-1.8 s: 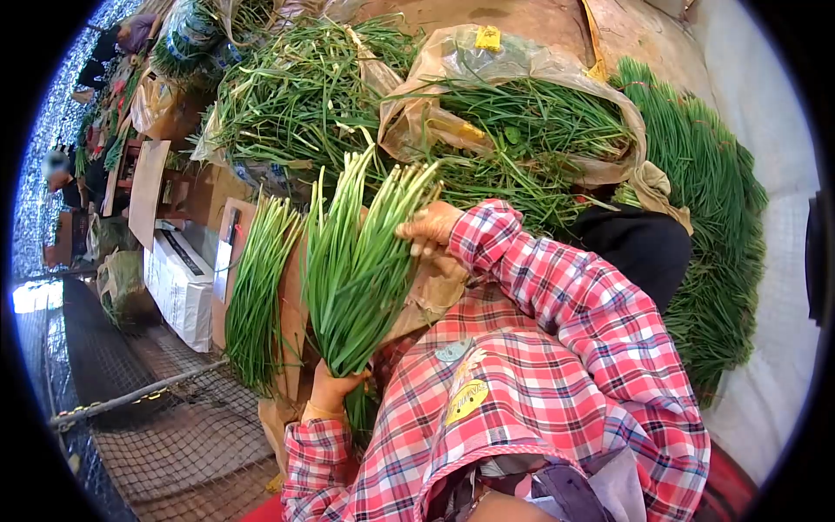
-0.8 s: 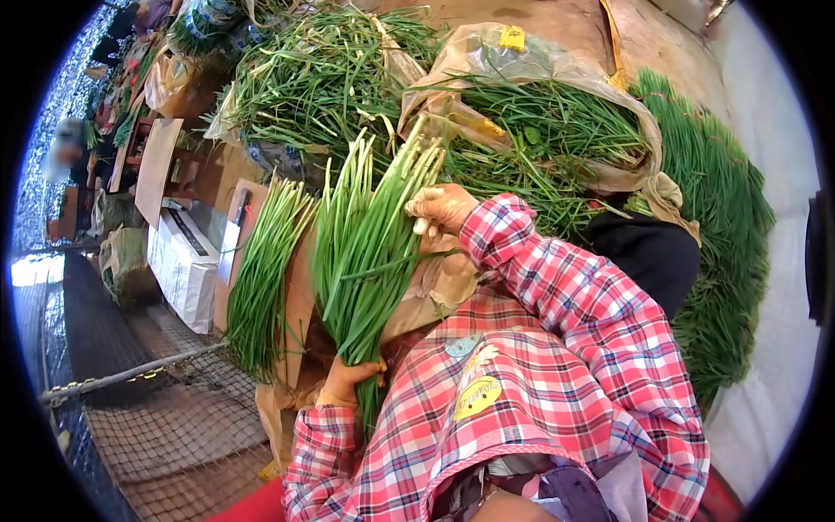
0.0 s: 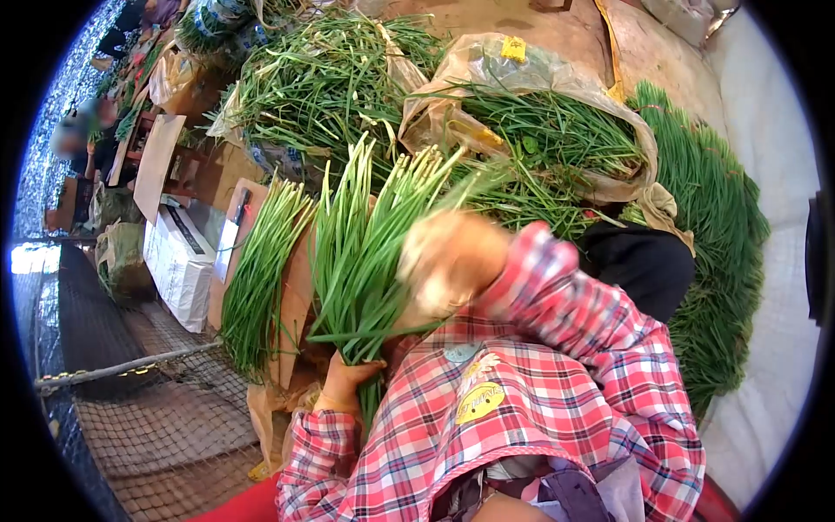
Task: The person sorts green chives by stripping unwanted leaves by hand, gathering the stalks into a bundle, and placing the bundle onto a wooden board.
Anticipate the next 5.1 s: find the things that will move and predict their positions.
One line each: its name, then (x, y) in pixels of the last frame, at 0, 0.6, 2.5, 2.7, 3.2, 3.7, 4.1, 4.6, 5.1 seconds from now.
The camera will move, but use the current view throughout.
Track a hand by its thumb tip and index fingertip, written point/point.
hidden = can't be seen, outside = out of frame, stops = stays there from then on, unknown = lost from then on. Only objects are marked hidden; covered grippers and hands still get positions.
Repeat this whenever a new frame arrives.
bundle of green chives: (365, 268) (369, 267) (418, 243) (452, 217) (367, 193) (337, 132) (441, 170) (443, 152) (402, 180)
left hand: (377, 363)/(372, 340) (381, 363)/(374, 340) (389, 336)/(375, 297) (375, 316)/(374, 278) (289, 284)/(279, 241) (249, 214)/(223, 154) (390, 250)/(414, 196) (439, 256)/(372, 195) (423, 281)/(418, 256)
right hand: (437, 240)/(428, 246) (439, 235)/(444, 248) (401, 334)/(413, 321) (362, 293)/(348, 287) (681, 97)/(677, 109) (437, 324)/(389, 272) (477, 166)/(408, 158) (447, 182)/(415, 180) (502, 171)/(499, 165)

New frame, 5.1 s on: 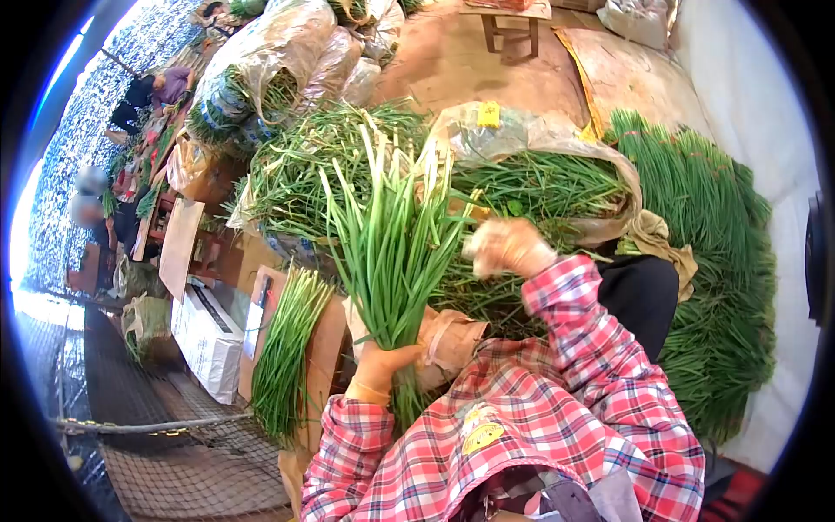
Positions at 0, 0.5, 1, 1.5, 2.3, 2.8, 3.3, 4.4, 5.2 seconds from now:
bundle of green chives: (391, 268) (359, 295) (364, 335) (387, 349) (394, 356) (392, 360) (393, 356) (408, 369) (392, 379)
left hand: (418, 349)/(413, 329) (385, 376)/(379, 357) (377, 410)/(375, 394) (347, 408)/(337, 368) (339, 418)/(339, 365) (345, 414)/(343, 368) (354, 416)/(343, 373) (350, 408)/(359, 373) (334, 400)/(359, 365)
right hand: (466, 250)/(469, 243) (405, 278)/(417, 247) (516, 174)/(514, 173) (492, 183)/(485, 186) (469, 225)/(465, 224) (428, 308)/(416, 296) (499, 199)/(493, 200) (431, 330)/(421, 302) (413, 329)/(415, 321)

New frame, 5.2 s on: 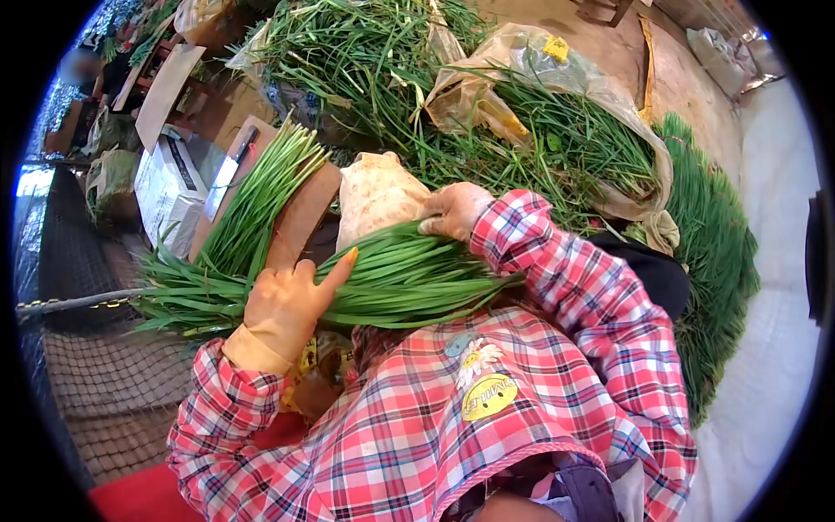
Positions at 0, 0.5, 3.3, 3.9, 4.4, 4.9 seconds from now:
bundle of green chives: (385, 281) (395, 258) (377, 236) (382, 226) stops
left hand: (305, 292)/(352, 253) (304, 312)/(329, 262) (377, 327)/(383, 305) (374, 325)/(383, 307) (375, 326)/(384, 310) (374, 326)/(384, 314)
right hand: (426, 226)/(427, 216) (564, 183)/(562, 162) (483, 231)/(481, 232) (680, 81)/(687, 94) (466, 193)/(475, 189) (521, 212)/(507, 202)

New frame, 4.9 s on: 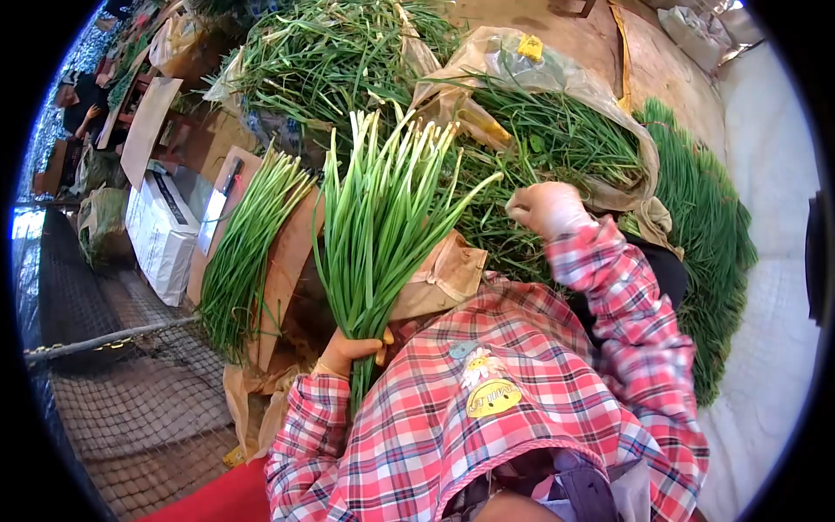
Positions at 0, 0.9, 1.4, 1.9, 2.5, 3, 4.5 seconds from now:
bundle of green chives: (374, 248) (376, 242) (379, 242) (381, 242) (518, 130) (571, 144) (480, 268)
left hand: (379, 345)/(387, 332) (384, 346)/(388, 330) (382, 341)/(386, 322) (381, 344)/(387, 327) (460, 238)/(448, 180) (517, 297)/(518, 200) (481, 211)/(504, 156)
right hand: (509, 221)/(494, 212) (514, 159)/(522, 144) (415, 197)/(422, 199) (560, 216)/(558, 195) (566, 168)/(489, 125) (578, 135)/(538, 123) (441, 106)/(441, 77)

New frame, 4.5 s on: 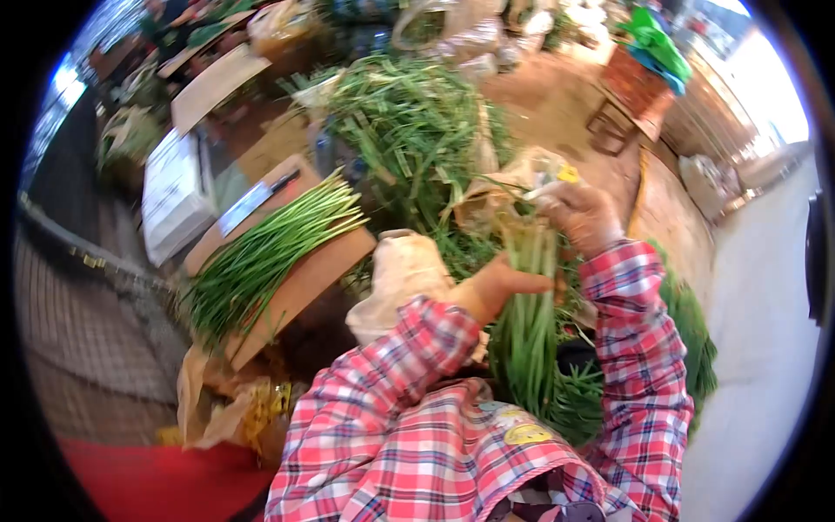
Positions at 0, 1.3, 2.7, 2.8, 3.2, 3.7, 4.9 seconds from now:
bundle of green chives: (528, 326) (458, 169) (444, 187) (454, 189) (452, 193) (434, 169) (423, 154)
left hand: (548, 284)/(561, 256) (350, 32)/(349, 23) (241, 62)/(268, 28) (249, 61)/(280, 23) (294, 52)/(324, 23) (301, 41)/(314, 23) outside
right hand: (537, 210)/(538, 190) (545, 361)/(533, 351) (533, 227)/(525, 210) (532, 232)/(520, 213) (517, 241)/(518, 239) (503, 273)/(508, 247) (531, 246)/(522, 246)

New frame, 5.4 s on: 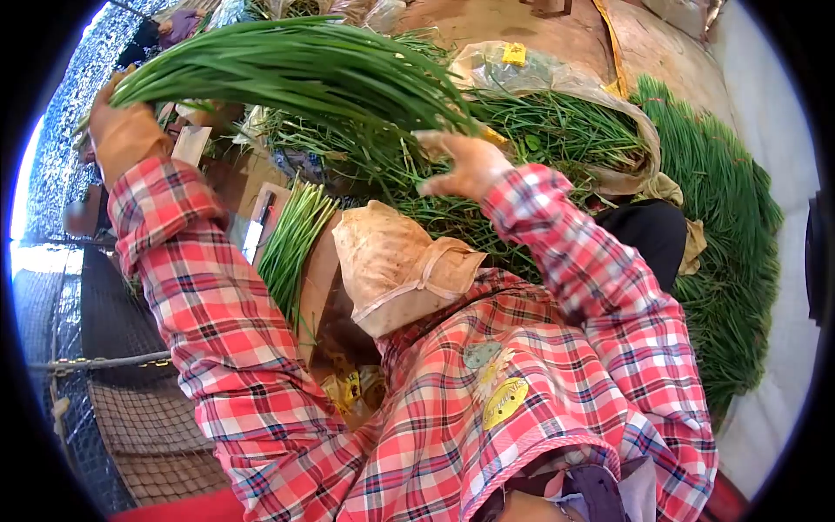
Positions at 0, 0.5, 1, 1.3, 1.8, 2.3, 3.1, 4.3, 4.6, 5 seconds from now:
bundle of green chives: (294, 72) (343, 73) (298, 86) (331, 157) (220, 153) (239, 146) (163, 176) (259, 286) stops
thin red tying string: hidden hidden hidden hidden (321, 296) (321, 296) (321, 296) (322, 307) (323, 308) (328, 277)
left hand: (114, 84)/(116, 77) (139, 48)/(140, 44) (264, 15)/outside (493, 280)/(485, 271) (337, 303)/(326, 278) (266, 332)/(261, 342) (321, 349)/(300, 322) (302, 319)/(307, 314) (306, 310)/(299, 309) (316, 282)/(317, 280)
right hand: (424, 188)/(422, 134) (480, 112)/(465, 136) (491, 191)/(426, 217) (401, 134)/(319, 192) (320, 145)/(299, 169) (305, 158)/(284, 155) (202, 156)/(193, 172) (270, 237)/(237, 217) (321, 269)/(323, 265) (296, 253)/(298, 248)

